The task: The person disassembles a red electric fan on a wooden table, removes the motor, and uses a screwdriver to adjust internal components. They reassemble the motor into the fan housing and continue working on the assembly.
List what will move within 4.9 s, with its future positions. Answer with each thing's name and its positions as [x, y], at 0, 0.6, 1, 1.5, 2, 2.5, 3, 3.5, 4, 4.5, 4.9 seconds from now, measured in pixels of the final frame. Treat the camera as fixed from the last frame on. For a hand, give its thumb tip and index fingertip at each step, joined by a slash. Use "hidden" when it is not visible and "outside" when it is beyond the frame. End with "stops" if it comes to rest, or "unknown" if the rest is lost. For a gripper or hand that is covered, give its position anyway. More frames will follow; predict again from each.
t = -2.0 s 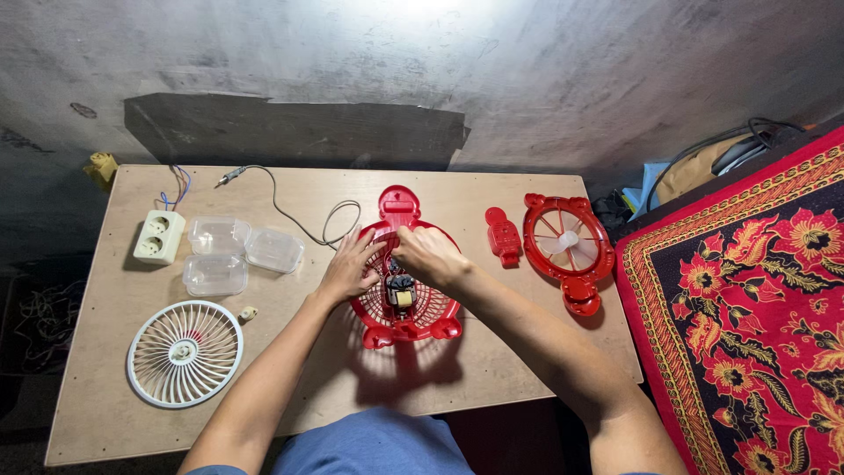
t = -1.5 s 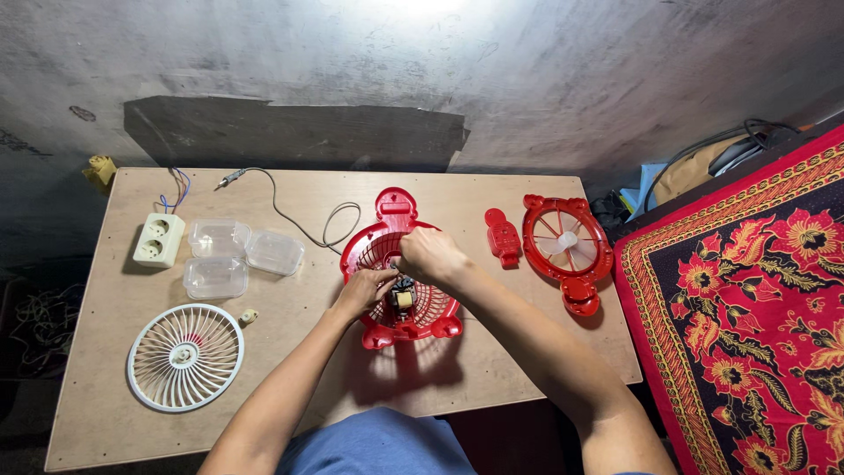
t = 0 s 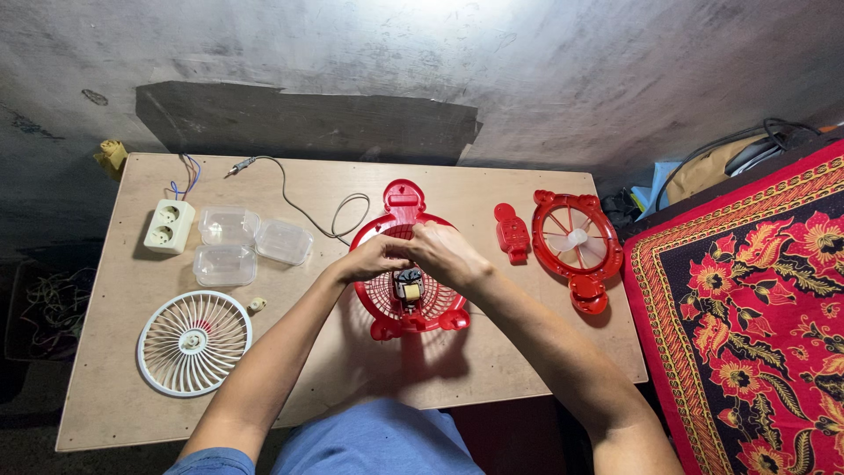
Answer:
left hand: [408, 266]/[421, 252] [419, 257]/[408, 247] [406, 275]/[419, 256] [422, 257]/[419, 244] [418, 275]/[425, 233] [416, 259]/[417, 249] [418, 271]/[423, 236] [419, 257]/[423, 241] [415, 273]/[428, 240] [421, 259]/[415, 251] [411, 272]/[425, 241]
right hand: [415, 250]/[415, 239] [400, 235]/[421, 232] [402, 248]/[400, 233] [411, 237]/[428, 218] [410, 250]/[410, 236] [409, 243]/[426, 214] [411, 246]/[414, 227] [418, 236]/[435, 227] [415, 250]/[412, 230] [414, 239]/[433, 240] [423, 255]/[419, 233]

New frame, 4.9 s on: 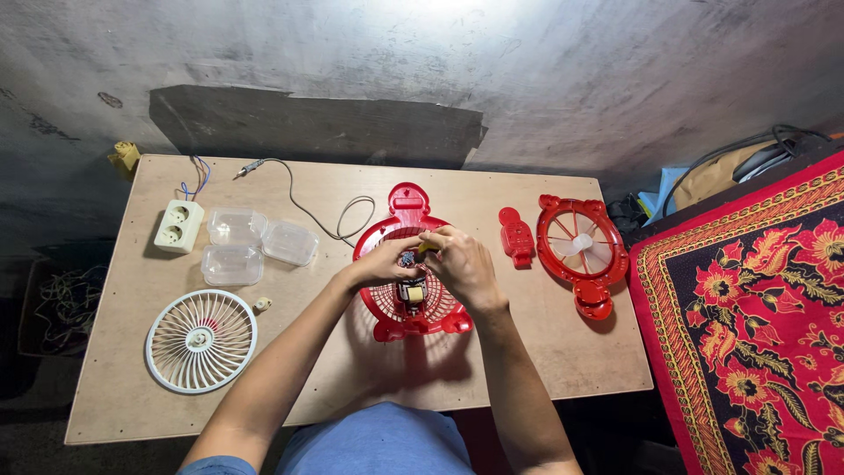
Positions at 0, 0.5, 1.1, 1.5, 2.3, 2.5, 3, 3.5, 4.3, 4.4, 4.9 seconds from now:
left hand: [415, 274]/[430, 243] [421, 261]/[422, 243] [408, 280]/[424, 258] [419, 264]/[417, 249] [416, 268]/[425, 254] [417, 261]/[423, 246] [426, 275]/[428, 235] [423, 262]/[418, 250] [419, 263]/[428, 248] [416, 263]/[422, 249] [423, 275]/[423, 225]
right hand: [426, 257]/[423, 235] [419, 242]/[444, 244] [417, 269]/[408, 255] [406, 251]/[427, 257] [429, 262]/[410, 243] [412, 249]/[429, 220] [422, 252]/[419, 245] [416, 247]/[427, 219] [426, 258]/[409, 247] [426, 259]/[414, 227] [435, 247]/[425, 238]

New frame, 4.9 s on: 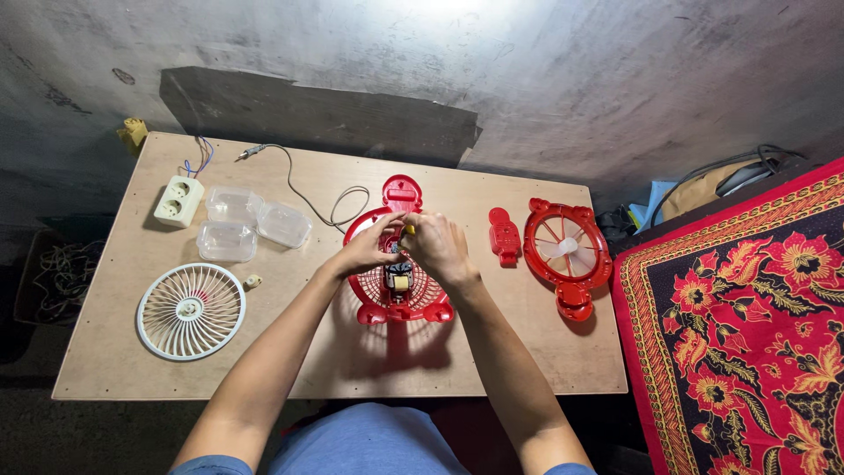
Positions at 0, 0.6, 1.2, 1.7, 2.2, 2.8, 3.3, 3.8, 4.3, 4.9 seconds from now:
left hand: [402, 262]/[405, 213] [405, 251]/[399, 233] [400, 253]/[406, 246] [407, 262]/[403, 230] [394, 252]/[403, 238] [401, 253]/[412, 223] [410, 246]/[398, 232] [399, 256]/[413, 221] [415, 248]/[400, 231] [404, 250]/[414, 230]
right hand: [413, 233]/[404, 223] [392, 226]/[413, 235] [398, 248]/[390, 222] [396, 234]/[407, 228] [389, 237]/[393, 209] [411, 241]/[398, 228] [403, 224]/[419, 212] [407, 240]/[404, 227] [402, 223]/[418, 218] [404, 241]/[398, 211]

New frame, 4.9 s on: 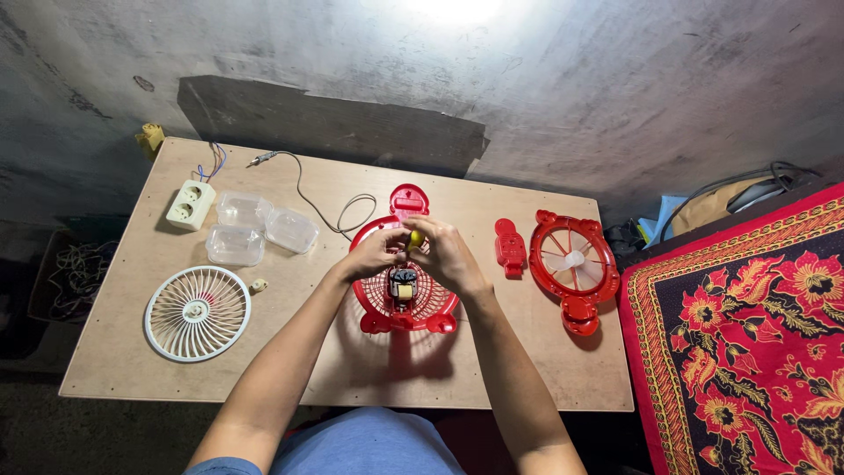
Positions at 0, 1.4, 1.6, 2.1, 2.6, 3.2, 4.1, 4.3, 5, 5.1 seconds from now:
right hand: [407, 250]/[402, 220] [405, 238]/[412, 231] [407, 250]/[400, 235] [403, 235]/[420, 234] [410, 250]/[394, 230] [406, 237]/[403, 233] [407, 238]/[402, 227] [405, 249]/[399, 235] stops

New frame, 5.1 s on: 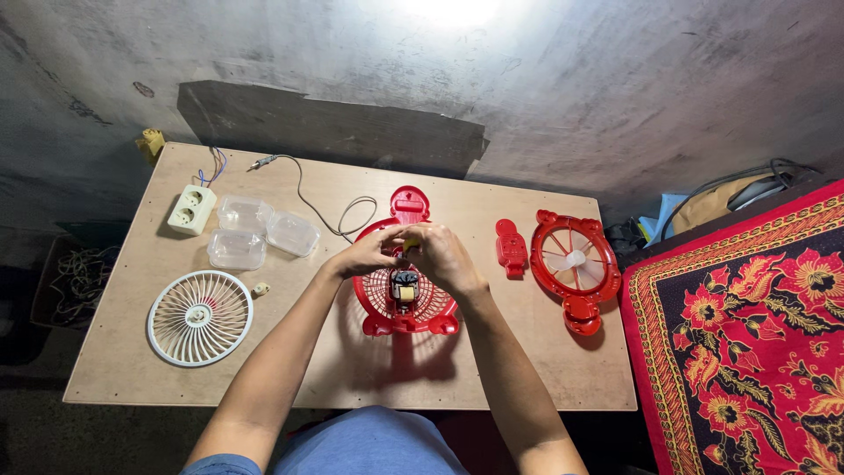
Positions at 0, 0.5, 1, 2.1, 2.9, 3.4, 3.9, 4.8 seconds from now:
left hand: [404, 265]/[417, 230] [414, 259]/[409, 238] [405, 260]/[416, 244] [406, 262]/[415, 245] [406, 264]/[415, 250] [412, 269]/[420, 230] [415, 268]/[419, 258] [409, 257]/[413, 239]
right hand: [408, 250]/[402, 238] [402, 237]/[419, 233] [411, 246]/[400, 232] [402, 240]/[409, 220] [403, 259]/[403, 231] [421, 235]/[419, 236] [403, 245]/[412, 218] [406, 240]/[416, 219]

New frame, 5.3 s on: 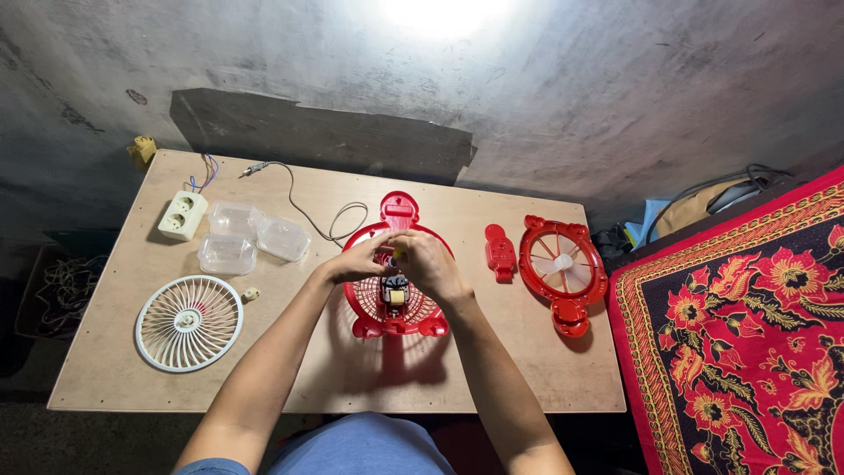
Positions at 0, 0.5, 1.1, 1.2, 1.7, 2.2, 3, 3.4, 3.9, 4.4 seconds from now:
left hand: [395, 275]/[404, 233] [398, 265]/[406, 244] [393, 269]/[411, 249] [393, 266]/[409, 251] [403, 265]/[401, 235] [396, 264]/[403, 245] [400, 261]/[406, 247] [408, 266]/[400, 241] [389, 263]/[402, 248] [409, 266]/[402, 232]
right hand: [397, 248]/[388, 245] [390, 244]/[407, 230] [400, 253]/[384, 243] [403, 259]/[388, 245] [395, 245]/[402, 242] [395, 249]/[402, 233] [393, 250]/[393, 231] [391, 244]/[405, 240] [389, 259]/[382, 228] [392, 243]/[400, 230]

